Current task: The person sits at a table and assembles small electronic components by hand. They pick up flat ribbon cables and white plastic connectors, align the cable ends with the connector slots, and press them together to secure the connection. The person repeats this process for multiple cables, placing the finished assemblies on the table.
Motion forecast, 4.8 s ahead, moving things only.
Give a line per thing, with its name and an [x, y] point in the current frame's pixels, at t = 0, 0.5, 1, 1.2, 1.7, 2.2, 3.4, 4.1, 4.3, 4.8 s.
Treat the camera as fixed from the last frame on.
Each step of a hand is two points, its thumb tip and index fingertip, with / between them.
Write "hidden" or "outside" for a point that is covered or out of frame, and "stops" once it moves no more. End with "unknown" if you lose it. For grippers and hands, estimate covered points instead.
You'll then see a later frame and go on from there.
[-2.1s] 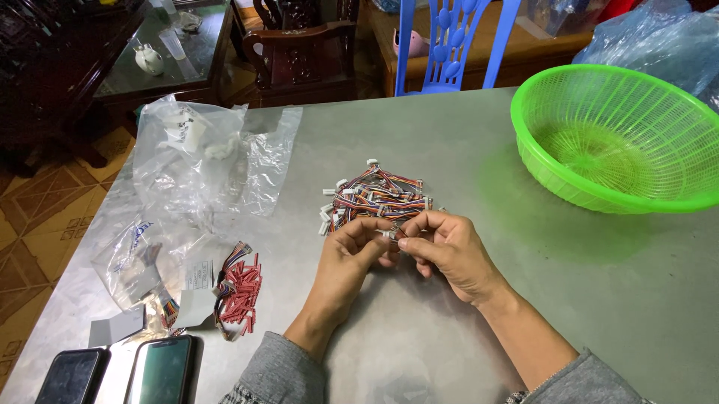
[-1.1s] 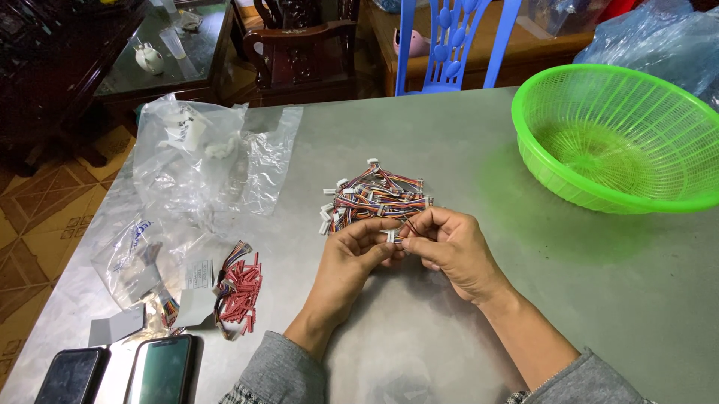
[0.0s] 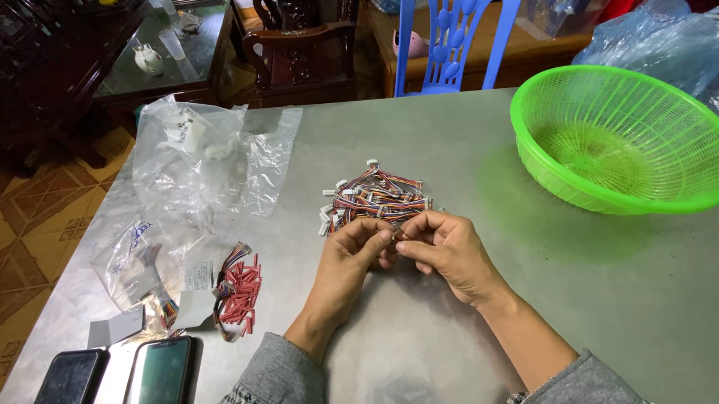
multicolored ribbon cable: [402, 230] [410, 228] [405, 232] [404, 232] [404, 238] [404, 238] [404, 239] [404, 238] [404, 238] [443, 214]
white plastic connector: [391, 237] [392, 236] [391, 237] [389, 238] [391, 237] [392, 237] [392, 239] [392, 238] [391, 237] [422, 211]
left hand: [389, 232]/[394, 228] [394, 245]/[397, 225] [393, 245]/[397, 224] [394, 243]/[398, 227] [391, 239]/[398, 224] [390, 241]/[397, 225] [391, 241]/[399, 226] [389, 241]/[398, 225] [390, 240]/[399, 225] [369, 222]/[370, 206]
right hand: [397, 247]/[404, 240] [401, 242]/[410, 239] [397, 244]/[407, 240] [397, 243]/[408, 238] [401, 242]/[408, 239] [399, 245]/[410, 241] [404, 249]/[410, 246] [404, 249]/[409, 246] [403, 250]/[409, 247] [427, 217]/[434, 205]

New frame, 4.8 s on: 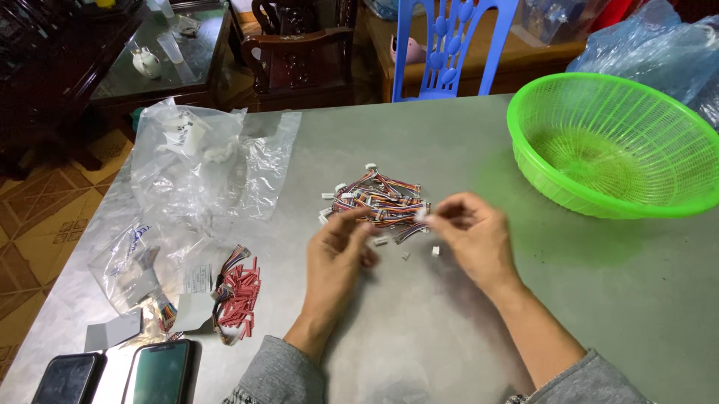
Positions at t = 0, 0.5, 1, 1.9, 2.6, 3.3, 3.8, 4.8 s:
multicolored ribbon cable: [443, 218] [430, 225] [444, 225] [495, 254] stops
multicolored ribbon cable: hidden hidden hidden [404, 221] [432, 229] [429, 226] [421, 226] [405, 233]
left hand: [369, 225]/[370, 209] [343, 233]/[345, 214] [378, 254]/[382, 244] [400, 250]/[402, 255] [379, 252]/[378, 239] [387, 244]/[389, 240] [385, 235]/[385, 226] [384, 237]/[390, 223]
right hand: [426, 221]/[433, 208] [435, 233]/[427, 215] [432, 230]/[433, 224] [398, 236]/[402, 236] [419, 218]/[421, 220] [404, 237]/[405, 231] [399, 236]/[403, 232] [396, 246]/[397, 242]

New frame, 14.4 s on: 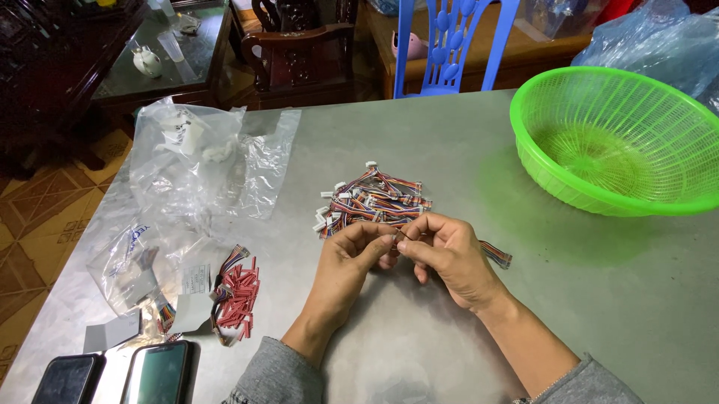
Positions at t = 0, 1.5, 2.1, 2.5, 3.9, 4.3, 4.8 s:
multicolored ribbon cable: [403, 236] [403, 242] [401, 241] [477, 218] [496, 238] stops
multicolored ribbon cable: hidden hidden hidden hidden [418, 205] [386, 215] [397, 215]
white plastic connector: hidden [392, 242] [392, 242] [455, 210] hidden [464, 217] [464, 217]
left hand: [390, 239]/[394, 228] [391, 242]/[398, 227] [391, 241]/[399, 226] [328, 225]/[325, 195] [379, 253]/[378, 221] [380, 252]/[375, 238] [376, 239]/[370, 229]
right hand: [397, 244]/[404, 244] [404, 245]/[410, 246] [397, 247]/[404, 243] [461, 218]/[463, 215] [429, 218]/[427, 198] [408, 240]/[397, 235] [415, 234]/[404, 230]

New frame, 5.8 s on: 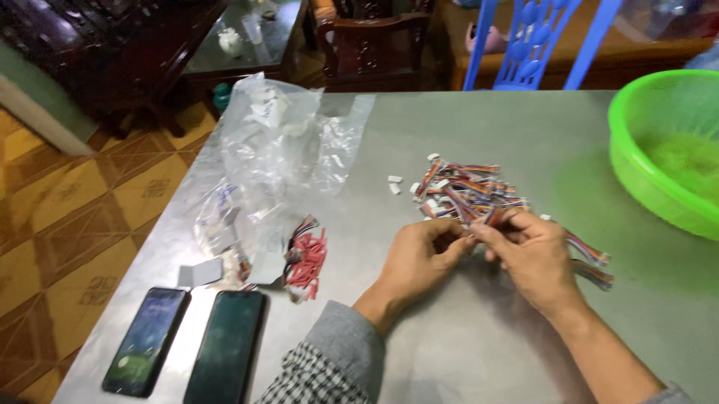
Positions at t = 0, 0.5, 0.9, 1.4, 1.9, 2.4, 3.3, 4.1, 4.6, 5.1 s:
multicolored ribbon cable: [490, 220] [494, 220] [491, 221] [491, 220] [454, 242] [489, 223] [485, 227] [520, 224] [507, 211] [505, 217]
left hand: [471, 243]/[470, 242] [468, 237]/[463, 250] [461, 228]/[454, 243] [460, 235]/[463, 246] [429, 201]/[436, 227] [461, 238]/[454, 253] [475, 250]/[473, 257] [452, 254]/[460, 243] [461, 242]/[458, 235] [457, 224]/[452, 214]
right hand: [478, 227]/[481, 224] [483, 218]/[488, 225] [486, 213]/[488, 224] [476, 224]/[478, 223] [447, 244]/[446, 255] [475, 220]/[479, 228] [474, 219]/[479, 228] [505, 210]/[505, 214] [495, 221]/[494, 218] [479, 224]/[483, 222]

